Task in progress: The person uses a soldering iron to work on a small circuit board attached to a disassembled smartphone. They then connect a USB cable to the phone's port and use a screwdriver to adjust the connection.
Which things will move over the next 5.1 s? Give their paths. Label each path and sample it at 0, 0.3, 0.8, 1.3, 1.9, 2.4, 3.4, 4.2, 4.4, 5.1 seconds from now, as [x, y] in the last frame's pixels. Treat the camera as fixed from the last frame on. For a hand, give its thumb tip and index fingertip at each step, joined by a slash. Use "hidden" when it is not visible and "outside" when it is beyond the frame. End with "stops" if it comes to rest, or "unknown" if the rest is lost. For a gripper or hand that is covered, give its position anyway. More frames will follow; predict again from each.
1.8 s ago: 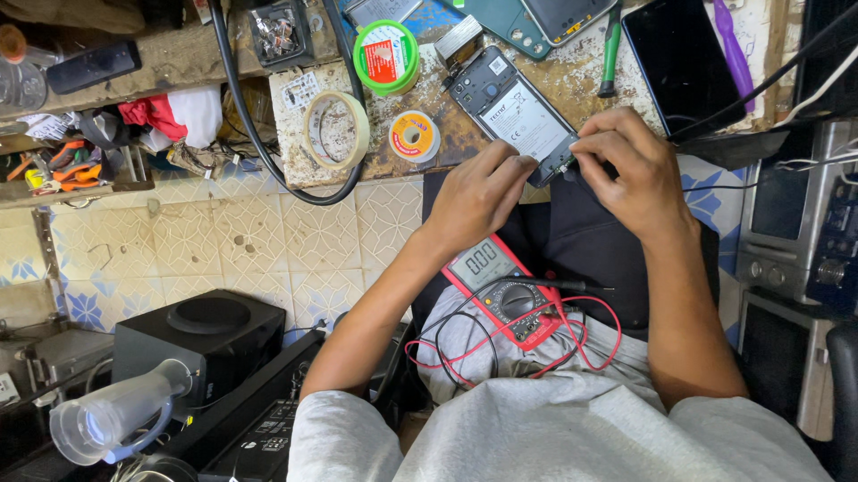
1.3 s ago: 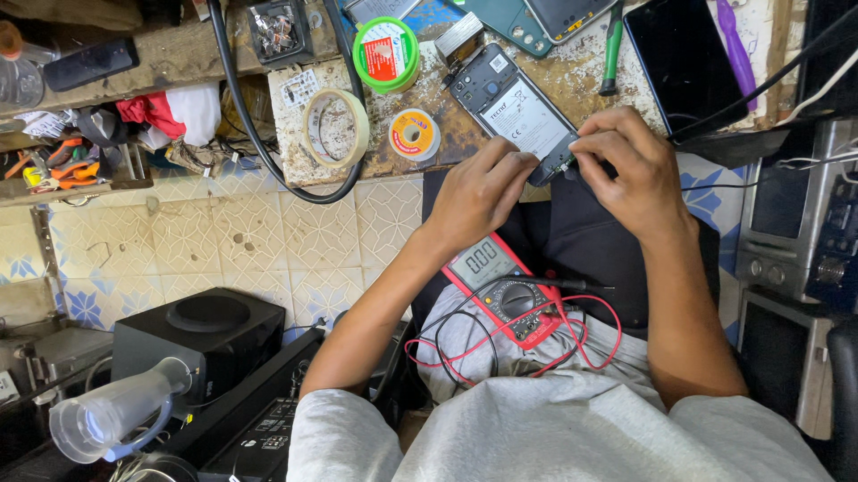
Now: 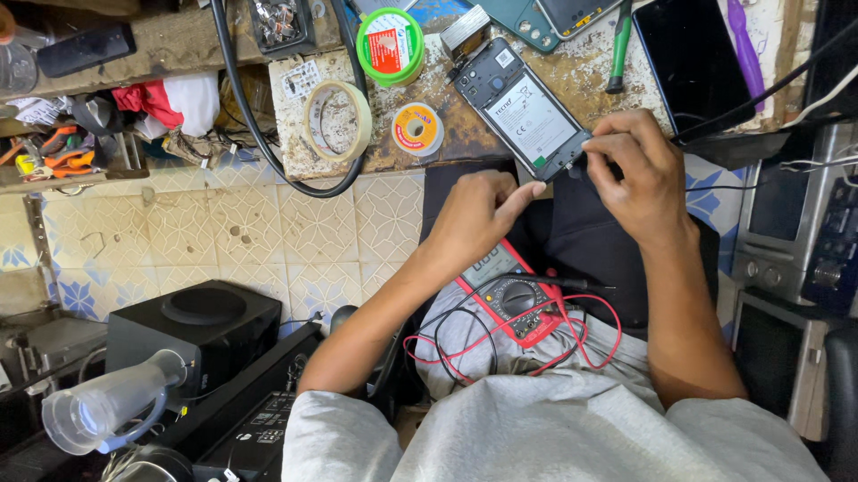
green-handled screwdriver: [622, 36] [622, 36] [622, 36] [622, 36] [622, 36] [622, 36] [638, 116] [615, 132] [635, 156] [655, 172]
left hand: [538, 187]/[508, 210] [542, 188]/[532, 196] [547, 177]/[553, 191] [546, 175]/[547, 195] [546, 170]/[548, 192] [547, 168]/[541, 196] [548, 171]/[551, 192] [545, 170]/[537, 199] [543, 178]/[538, 191] [556, 164]/[567, 191]
right hand: [593, 138]/[584, 142] [593, 136]/[585, 139] [604, 141]/[589, 144] [604, 146]/[584, 145] [613, 145]/[582, 147] [633, 134]/[597, 121] [661, 132]/[668, 125] [644, 143]/[647, 138] [667, 172]/[678, 161] [688, 201]/[693, 193]

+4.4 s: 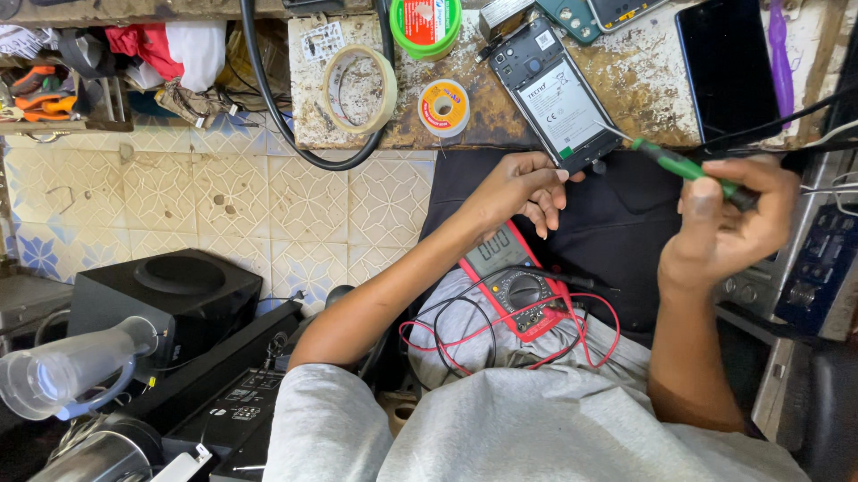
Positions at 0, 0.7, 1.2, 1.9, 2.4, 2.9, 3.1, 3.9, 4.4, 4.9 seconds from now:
green-handled screwdriver: [673, 161] [689, 179] [685, 182] [674, 188] [660, 198] [671, 193] [672, 191] [657, 186] stops
left hand: [569, 174]/[560, 187] [585, 162]/[590, 190] [585, 162]/[589, 192] [583, 170]/[584, 196] [568, 180]/[581, 188] [580, 168]/[566, 198] [580, 168]/[569, 196] [560, 184]/[585, 187] [575, 175]/[562, 191] [576, 173]/[561, 198]
right hand: [710, 179]/[716, 170] [723, 211]/[724, 204] [721, 207]/[724, 197] [713, 213]/[711, 205] [699, 219]/[700, 215] [714, 212]/[712, 210] [713, 210]/[710, 206] [695, 210]/[695, 204] [690, 207]/[692, 202] [686, 206]/[687, 199]

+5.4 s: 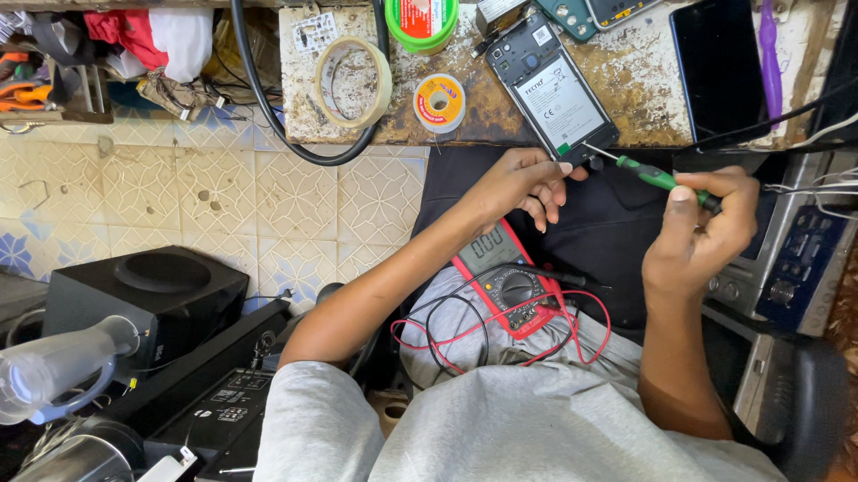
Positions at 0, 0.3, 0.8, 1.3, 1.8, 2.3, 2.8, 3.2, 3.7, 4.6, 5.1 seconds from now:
green-handled screwdriver: [649, 174] [655, 178] [655, 209] [652, 212] [654, 211] [651, 210] [651, 211] [653, 210] [658, 187] [643, 160] [644, 144]
left hand: [572, 165]/[557, 199] [573, 164]/[570, 188] [565, 159]/[579, 175] [573, 171]/[568, 189] [571, 168]/[570, 184] [573, 166]/[572, 182] [572, 166]/[572, 182] [569, 156]/[574, 187] [588, 174]/[591, 195] [583, 158]/[602, 192] [581, 155]/[592, 195]
right hand: [686, 189]/[684, 183] [696, 194]/[695, 188] [708, 231]/[706, 222] [699, 229]/[698, 224] [702, 234]/[702, 226] [695, 235]/[697, 227] [696, 235]/[698, 227] [703, 234]/[701, 223] [700, 195]/[699, 189] [681, 153]/[675, 158] [679, 139]/[675, 140]

